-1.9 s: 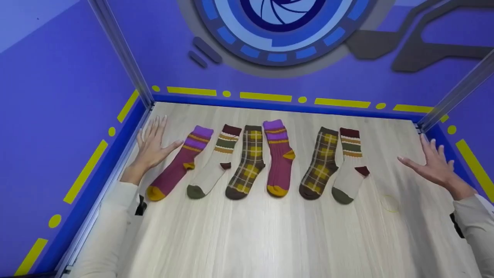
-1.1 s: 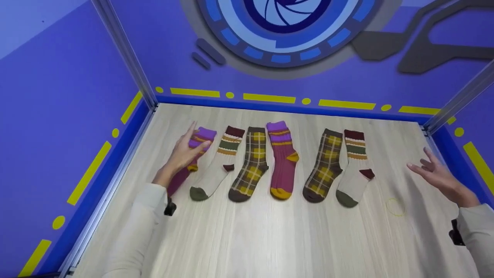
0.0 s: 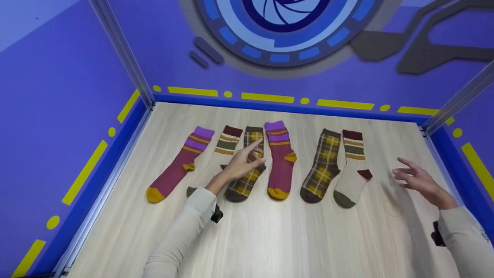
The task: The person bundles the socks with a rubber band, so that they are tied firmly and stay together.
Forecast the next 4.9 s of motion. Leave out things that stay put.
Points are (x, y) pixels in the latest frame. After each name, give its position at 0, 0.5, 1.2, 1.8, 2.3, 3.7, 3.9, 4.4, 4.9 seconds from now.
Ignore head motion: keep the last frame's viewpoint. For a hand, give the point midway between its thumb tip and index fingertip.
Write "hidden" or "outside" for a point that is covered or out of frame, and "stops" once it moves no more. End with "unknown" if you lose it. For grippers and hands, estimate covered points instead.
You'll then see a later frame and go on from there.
cream sock with green and orange stripes: (354, 169) (354, 169) (353, 168) (349, 177) (345, 185) (333, 199) (332, 202) (325, 210) (315, 218)
left hand: (267, 152) (308, 179) (352, 209) (338, 225) (326, 225) (304, 219) (302, 221) (289, 226) (274, 226)
right hand: (397, 169) (377, 170) (364, 169) (360, 182) (359, 174) (356, 173) (353, 177) (351, 184) (349, 193)

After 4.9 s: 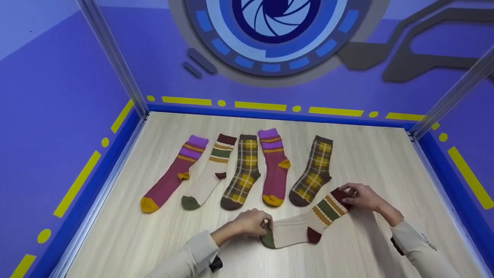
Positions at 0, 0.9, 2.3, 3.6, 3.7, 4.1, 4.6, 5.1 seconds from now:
cream sock with green and orange stripes: (310, 224) (293, 225) (289, 227) (277, 213) stops
cream sock with green and orange stripes: (213, 171) (213, 171) (213, 171) (213, 171) (213, 171) (213, 171) (213, 172) (207, 187)
left hand: (269, 233) (253, 223) (248, 219) (215, 218) (208, 217) (197, 214) (194, 213) (180, 223)
right hand: (342, 198) (334, 214) (333, 218) (290, 178) (283, 174) (256, 154) (224, 162) (221, 172)

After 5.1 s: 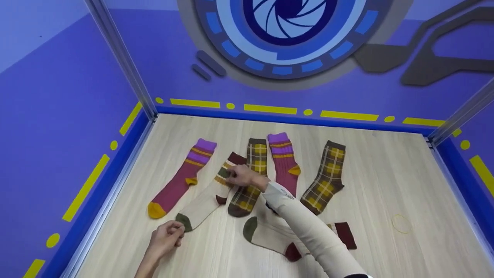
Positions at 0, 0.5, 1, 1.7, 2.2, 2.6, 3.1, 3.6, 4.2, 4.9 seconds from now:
cream sock with green and orange stripes: (215, 193) (214, 200) (216, 214) (216, 217) (211, 220) (204, 211) (213, 201) (235, 200) (261, 205) (289, 229)
left hand: (187, 230) (177, 226) (178, 227) (182, 227) (175, 224) (168, 210) (174, 202) (194, 200) (216, 206) (242, 221)
right hand: (229, 178) (235, 167) (235, 176) (236, 179) (234, 183) (237, 179) (255, 172) (280, 174) (309, 181) (340, 211)

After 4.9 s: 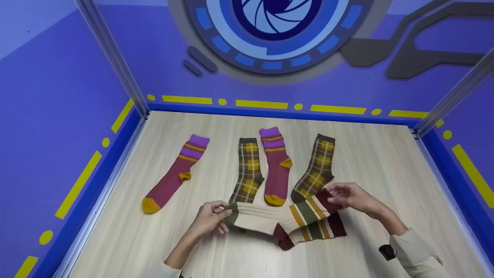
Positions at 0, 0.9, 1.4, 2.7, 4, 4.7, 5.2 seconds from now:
cream sock with green and orange stripes: (281, 219) (291, 231) stops
brown and yellow plaid sock: (249, 175) (249, 175) (249, 175) (249, 175) (232, 182) (224, 184) (226, 186)
left hand: (236, 212) (244, 219) (244, 218) (240, 217) (204, 216) (195, 212) (197, 210)
right hand: (330, 199) (343, 223) (340, 215) (293, 186) (240, 200) (254, 168) (255, 167)

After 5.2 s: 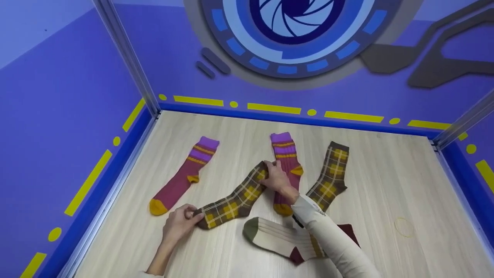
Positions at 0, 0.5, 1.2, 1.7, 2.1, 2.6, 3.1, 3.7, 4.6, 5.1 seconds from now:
brown and yellow plaid sock: (239, 202) (236, 214) (234, 211) (235, 201) (242, 198) (257, 204) (273, 214) (291, 229) (300, 243) (299, 241)
left hand: (204, 215) (198, 219) (195, 215) (193, 205) (199, 203) (210, 207) (225, 213) (242, 222) (255, 229) (254, 224)
right hand: (265, 174) (263, 181) (266, 183) (277, 177) (288, 172) (304, 180) (323, 194) (341, 212) (349, 233) (350, 233)

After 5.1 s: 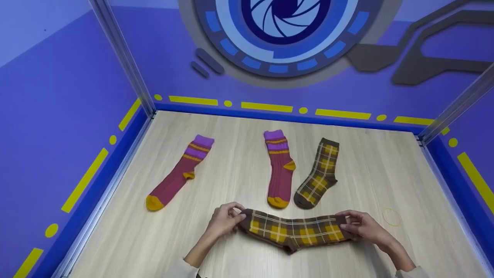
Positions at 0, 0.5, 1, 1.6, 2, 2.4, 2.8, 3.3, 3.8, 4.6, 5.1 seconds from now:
brown and yellow plaid sock: (321, 174) (321, 174) (321, 174) (321, 174) (321, 174) (320, 173) (325, 176) (335, 192) (340, 201) stops
left hand: (249, 216) (245, 217) (246, 217) (282, 208) (308, 216) (313, 216) (313, 214) (314, 214) (314, 212) (308, 196) (308, 196)
right hand: (340, 223) (341, 224) (343, 226) (344, 189) (336, 167) (332, 173) (336, 178) (352, 196) (356, 206) (368, 177) (366, 182)

